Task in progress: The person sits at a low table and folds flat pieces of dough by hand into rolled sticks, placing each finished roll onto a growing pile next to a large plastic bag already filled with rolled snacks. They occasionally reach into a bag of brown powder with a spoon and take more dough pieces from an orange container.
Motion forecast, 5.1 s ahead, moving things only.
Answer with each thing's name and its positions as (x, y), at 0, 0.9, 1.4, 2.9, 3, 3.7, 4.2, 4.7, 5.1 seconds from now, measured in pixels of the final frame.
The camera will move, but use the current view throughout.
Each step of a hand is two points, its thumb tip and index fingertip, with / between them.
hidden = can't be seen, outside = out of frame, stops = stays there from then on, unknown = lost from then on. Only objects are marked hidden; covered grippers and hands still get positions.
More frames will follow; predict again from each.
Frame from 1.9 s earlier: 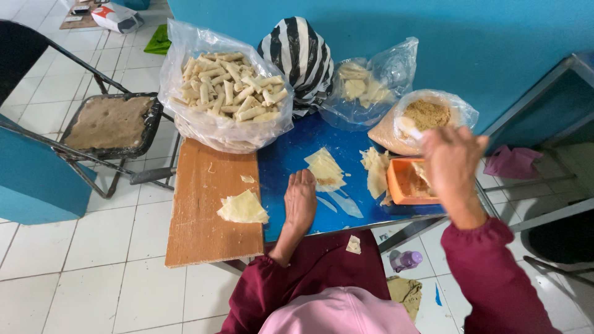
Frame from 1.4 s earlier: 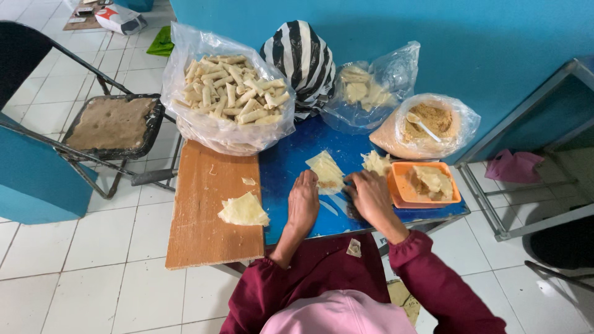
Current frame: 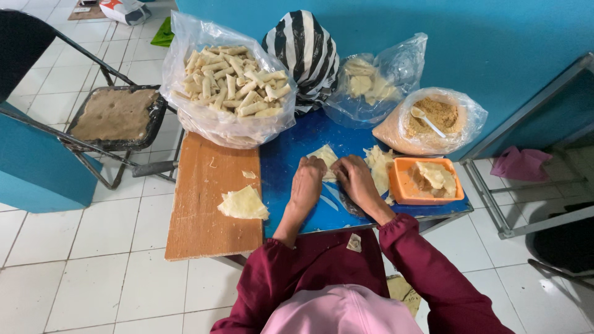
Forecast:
white plastic spoon: (427, 122) (427, 122) (427, 122) (427, 122) (427, 122) (435, 117) (424, 120) (399, 127) (336, 169)
left hand: (318, 171)/(322, 169) (324, 168)/(323, 169) (323, 172)/(321, 170) (317, 191)/(323, 175) (317, 192)/(323, 179) (319, 187)/(322, 176) (320, 187)/(321, 175) (314, 179)/(315, 170) (315, 175)/(307, 169)
right hand: (335, 171)/(335, 167) (330, 176)/(331, 169) (339, 175)/(333, 168) (404, 89)/(402, 88) (429, 111)/(427, 104) (444, 120)/(435, 116) (433, 122)/(428, 119) (410, 138)/(406, 129) (347, 166)/(341, 162)

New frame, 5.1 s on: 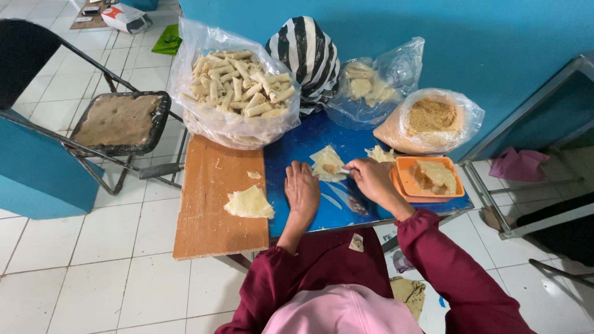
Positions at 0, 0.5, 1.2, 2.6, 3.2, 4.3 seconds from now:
white plastic spoon: (338, 170) (344, 171) (434, 119) stops
left hand: (317, 177)/(309, 170) (319, 172)/(317, 169) (323, 181)/(321, 166) (327, 184)/(325, 167) (318, 165)/(323, 161) (324, 158)/(323, 159)
right hand: (348, 167)/(343, 163) (359, 176)/(351, 170) (380, 158)/(373, 152) (347, 178)/(337, 165) (332, 163)/(329, 159) (327, 167)/(328, 160)

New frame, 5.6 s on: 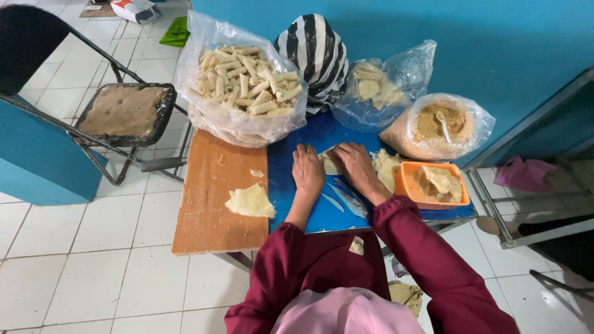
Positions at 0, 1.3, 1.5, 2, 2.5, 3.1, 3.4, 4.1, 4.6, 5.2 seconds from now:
white plastic spoon: (443, 125) (439, 123) (436, 124) (434, 109) (435, 130) (431, 137) (358, 183) (344, 203) (414, 153) (435, 129)
thin dough wrapper: hidden (355, 185) (344, 194) (337, 199) stops
left hand: (323, 159)/(313, 148) (350, 174)/(347, 173) (330, 188)/(328, 186) (327, 200)/(321, 189) (323, 207)/(317, 188) (318, 207)/(317, 188) (317, 207)/(316, 186) (326, 204)/(320, 184) (326, 216)/(325, 192) (324, 206)/(324, 194)
right hand: (332, 153)/(325, 148) (437, 129)/(442, 118) (450, 126)/(444, 109) (444, 106)/(436, 108) (449, 138)/(444, 133) (445, 149)/(442, 139) (376, 194)/(369, 186) (368, 210)/(356, 202) (429, 162)/(428, 154) (364, 206)/(358, 204)

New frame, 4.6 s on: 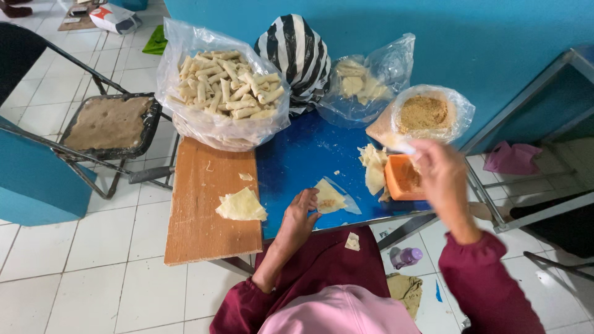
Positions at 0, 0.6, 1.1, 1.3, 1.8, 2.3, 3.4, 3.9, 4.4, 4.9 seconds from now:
white plastic spoon: (401, 146) (419, 121) stops
thin dough wrapper: (329, 197) (327, 195) (325, 195) (325, 195) (325, 193) (325, 193) (323, 193) (326, 187) (338, 147) hidden
left hand: (320, 214)/(317, 191) (317, 204)/(316, 193) (316, 204)/(317, 197) (319, 210)/(320, 200) (317, 196)/(319, 196) (324, 202)/(321, 201) (315, 194)/(316, 190) (315, 197)/(310, 190) (312, 193)/(311, 191) (325, 191)/(323, 188)
right hand: (417, 154)/(415, 146) (356, 201)/(350, 200) (333, 214)/(335, 199) (332, 209)/(331, 200) (331, 199)/(332, 194) (329, 206)/(330, 200) (337, 206)/(329, 192) (332, 187)/(319, 172) (338, 144)/(334, 140) (411, 87)/(401, 82)

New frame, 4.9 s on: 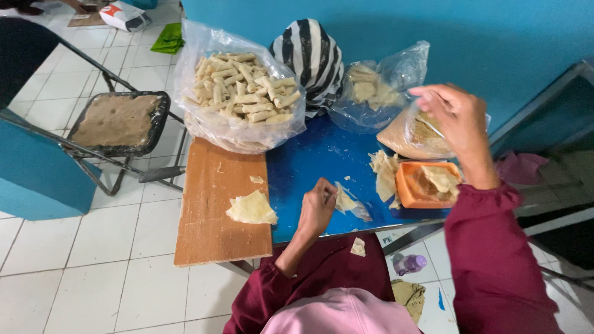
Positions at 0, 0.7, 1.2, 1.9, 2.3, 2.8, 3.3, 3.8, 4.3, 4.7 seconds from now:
white plastic spoon: (430, 126) (430, 123) (434, 136) (384, 164) (339, 212) (339, 217) (446, 122) (435, 125) stops
thin dough wrapper: (344, 199) (345, 205) (334, 212) (330, 213) (330, 213) (332, 213) (333, 214) (332, 212) stops
left hand: (333, 196)/(331, 192) (333, 206)/(330, 193) (322, 215)/(322, 196) (316, 217)/(310, 199) (315, 217)/(310, 200) (322, 216)/(319, 203) (324, 223)/(322, 211) (322, 218)/(321, 211) (321, 222)/(327, 219) (326, 221)/(325, 222)
right hand: (425, 95)/(415, 89) (438, 131)/(434, 119) (446, 141)/(442, 134) (400, 172)/(391, 163) (354, 218)/(349, 213) (369, 230)/(355, 220) (460, 129)/(459, 127) (353, 233)/(354, 225) (335, 227)/(339, 212) (338, 218)/(338, 213)

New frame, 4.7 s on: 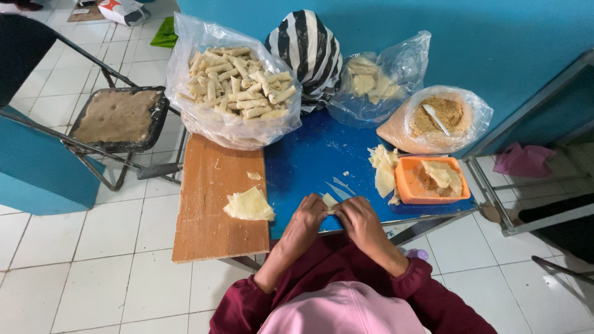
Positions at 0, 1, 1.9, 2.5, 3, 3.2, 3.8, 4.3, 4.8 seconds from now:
stack of dough sheets: (249, 205) (249, 205) (249, 205) (249, 205) (249, 205) (252, 205) (306, 189) stops
thin dough wrapper: (329, 205) (330, 204) (330, 208) (328, 199) (312, 135) (260, 78) hidden hidden hidden
left hand: (325, 216)/(324, 217) (325, 210)/(325, 208) (329, 210)/(327, 205) (321, 202)/(323, 193) (246, 201)/(232, 190) (246, 202)/(237, 195) (291, 186)/(298, 186) (315, 193)/(314, 183) (308, 190)/(310, 182)
right hand: (337, 213)/(337, 208) (333, 216)/(335, 209) (336, 210)/(335, 203) (347, 213)/(333, 198) (323, 143)/(322, 130) (274, 87)/(271, 71) (310, 209)/(313, 195) (325, 194)/(323, 192) (351, 160)/(347, 159)

